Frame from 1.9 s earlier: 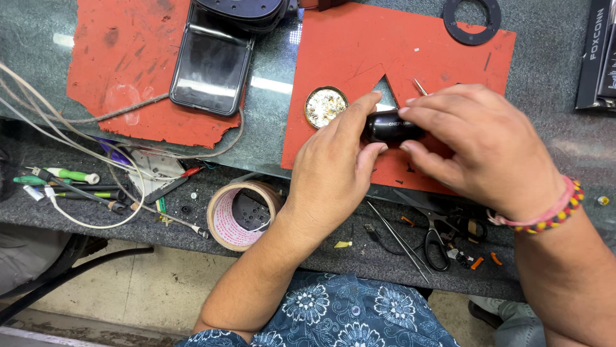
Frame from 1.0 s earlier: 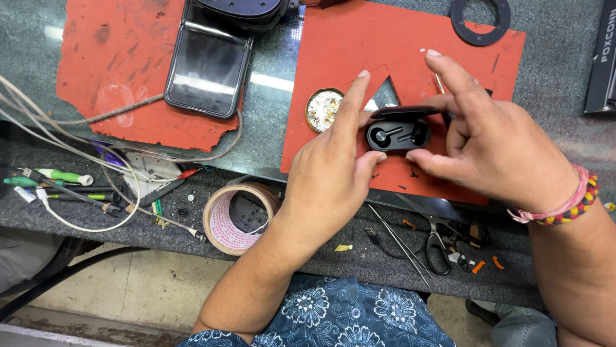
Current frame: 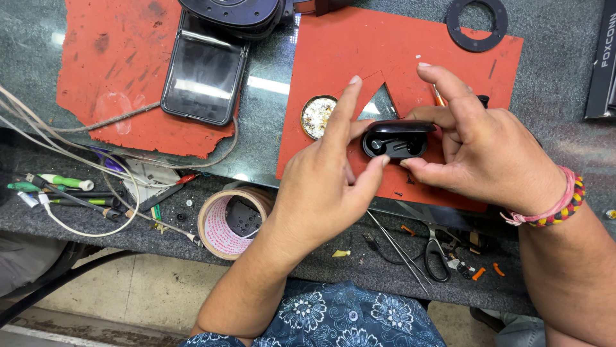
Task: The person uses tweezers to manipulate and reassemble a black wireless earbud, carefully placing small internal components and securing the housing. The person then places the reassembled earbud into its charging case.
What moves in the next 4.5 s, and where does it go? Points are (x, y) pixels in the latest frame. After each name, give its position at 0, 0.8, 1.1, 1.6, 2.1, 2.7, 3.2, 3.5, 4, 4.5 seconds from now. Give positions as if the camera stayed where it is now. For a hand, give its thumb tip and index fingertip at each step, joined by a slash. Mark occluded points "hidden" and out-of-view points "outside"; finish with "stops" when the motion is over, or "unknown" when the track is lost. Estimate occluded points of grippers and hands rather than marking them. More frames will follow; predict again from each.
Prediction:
left hand: (377, 166)/(347, 86) (363, 132)/(347, 83) (363, 132)/(349, 85) (380, 146)/(344, 81) stops
right hand: (413, 168)/(427, 65) (411, 170)/(433, 55) (412, 174)/(426, 59) (410, 173)/(421, 61) (413, 171)/(419, 68) (412, 170)/(418, 69) (414, 170)/(417, 74) stops

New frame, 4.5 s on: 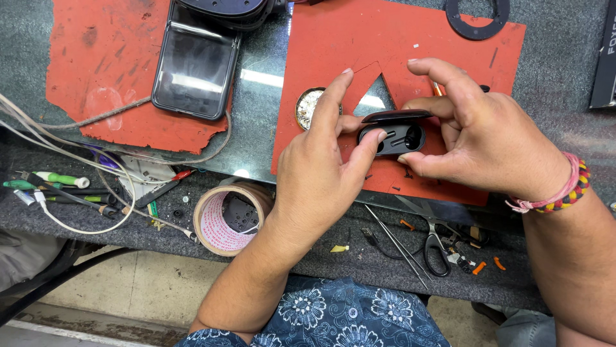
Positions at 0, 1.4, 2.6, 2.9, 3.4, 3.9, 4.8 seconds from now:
black wireless earbud: hidden (415, 131) (409, 133) (412, 135) (414, 131) (543, 223) (543, 223)
left hand: (380, 138)/(341, 72) (369, 121)/(366, 92) (363, 124)/(362, 92) (365, 127)/(353, 116) (364, 131)/(356, 122) (423, 276)/(430, 258) (399, 280)/(404, 268)
right hand: (416, 164)/(418, 66) (429, 147)/(427, 130) (436, 157)/(437, 138) (422, 146)/(425, 124) (421, 143)/(432, 128) (431, 273)/(444, 256) (514, 319)/(507, 293)

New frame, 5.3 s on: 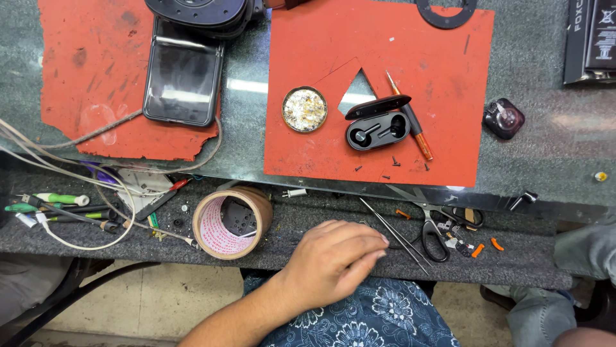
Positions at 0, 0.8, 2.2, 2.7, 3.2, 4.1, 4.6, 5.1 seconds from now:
metal tweezers: (395, 234) (508, 213) (444, 179) (452, 177) (455, 173) (441, 173) (439, 171) (445, 174)
left hand: (378, 259)/(382, 247) (355, 172)/(338, 133) (358, 164)/(332, 122) (359, 164)/(332, 124) (360, 162)/(354, 124) (354, 166)/(350, 126) (354, 164)/(345, 124) (354, 162)/(344, 126)
right hand: (454, 289)/(451, 262) (480, 215)/(466, 208) (391, 165)/(403, 163) (399, 167)/(421, 166) (403, 165)/(426, 162) (389, 166)/(400, 161) (386, 161)/(398, 154) (394, 167)/(414, 162)

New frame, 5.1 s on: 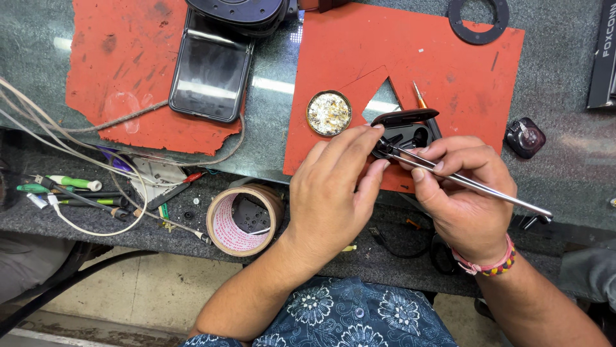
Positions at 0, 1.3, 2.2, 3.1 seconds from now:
black wireless earbud: (386, 146) (439, 222) (441, 243) (412, 257)
metal tweezers: (472, 184) (518, 228) (525, 237) (469, 260)
left hand: (383, 165)/(378, 127) (421, 248)/(428, 228) (423, 260)/(431, 248) (396, 271)/(406, 237)
right hand: (420, 173)/(442, 169) (451, 232)/(461, 203) (460, 243)/(466, 225) (424, 258)/(407, 242)

